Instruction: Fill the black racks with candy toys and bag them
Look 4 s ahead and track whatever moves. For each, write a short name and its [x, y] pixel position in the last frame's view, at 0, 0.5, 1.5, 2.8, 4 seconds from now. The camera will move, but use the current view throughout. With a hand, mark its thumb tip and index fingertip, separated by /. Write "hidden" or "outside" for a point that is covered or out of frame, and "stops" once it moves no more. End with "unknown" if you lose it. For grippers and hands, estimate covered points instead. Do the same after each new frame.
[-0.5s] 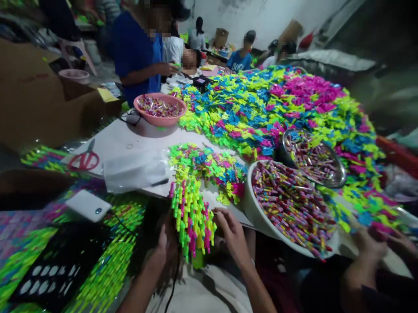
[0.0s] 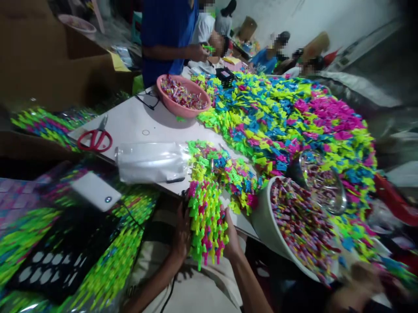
black rack filled with candy toys: [207, 221] [217, 237] [203, 240] [294, 253] [294, 253]
clear plastic bag: hidden hidden [164, 157] [234, 190] [236, 186]
right hand: [226, 206]/[209, 199] [220, 230]/[206, 228] [211, 230]/[199, 226] [238, 190]/[235, 178] [241, 214]/[234, 199]

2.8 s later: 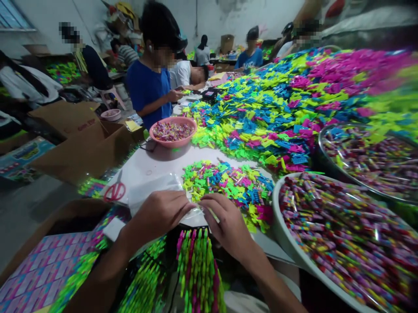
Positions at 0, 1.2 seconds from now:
clear plastic bag: [194, 213] [179, 211]
left hand: [192, 205]/[185, 211] [177, 224]/[183, 230]
right hand: [202, 212]/[196, 200] [191, 238]/[179, 224]

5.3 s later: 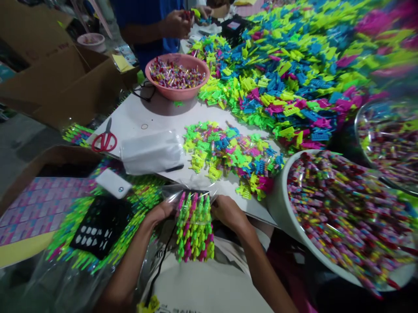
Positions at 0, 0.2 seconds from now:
clear plastic bag: [191, 197] [191, 206]
right hand: [214, 208]/[212, 210] [215, 218]/[212, 223]

